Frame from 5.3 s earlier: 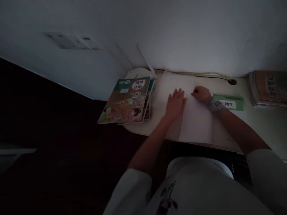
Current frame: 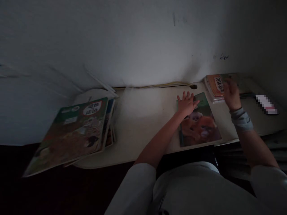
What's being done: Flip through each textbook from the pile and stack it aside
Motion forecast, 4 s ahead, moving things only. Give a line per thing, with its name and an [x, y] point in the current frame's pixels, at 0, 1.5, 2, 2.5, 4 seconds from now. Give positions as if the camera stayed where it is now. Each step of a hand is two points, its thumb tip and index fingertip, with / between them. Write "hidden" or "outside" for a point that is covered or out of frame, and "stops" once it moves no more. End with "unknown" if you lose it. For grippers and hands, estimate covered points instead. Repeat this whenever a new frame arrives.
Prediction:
green biology textbook with monkeys on cover: [199, 121] [189, 126] [190, 127] [192, 121] [192, 126]
left hand: [198, 101]/[193, 94] [170, 107]/[168, 110] [170, 107]/[170, 108] [167, 106]/[167, 105] [175, 116]/[171, 108]
right hand: [220, 87]/[214, 83] [210, 106]/[210, 103] [208, 109]/[208, 110] [205, 102]/[204, 102] [201, 116]/[202, 106]

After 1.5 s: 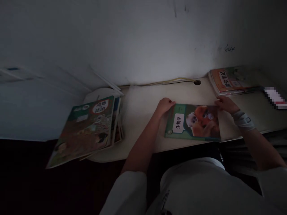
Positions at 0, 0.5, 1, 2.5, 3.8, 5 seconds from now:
green biology textbook with monkeys on cover: [194, 122] [195, 123] [196, 117] [196, 122] stops
left hand: [174, 103]/[172, 106] [174, 103]/[174, 104] [171, 103]/[171, 102] [179, 112]/[175, 104] [170, 104]/[168, 100] [169, 101]/[169, 101]
right hand: [215, 102]/[215, 98] [213, 104]/[213, 105] [209, 97]/[208, 98] [205, 112]/[207, 102] [215, 97]/[216, 93] [214, 99]/[215, 96]

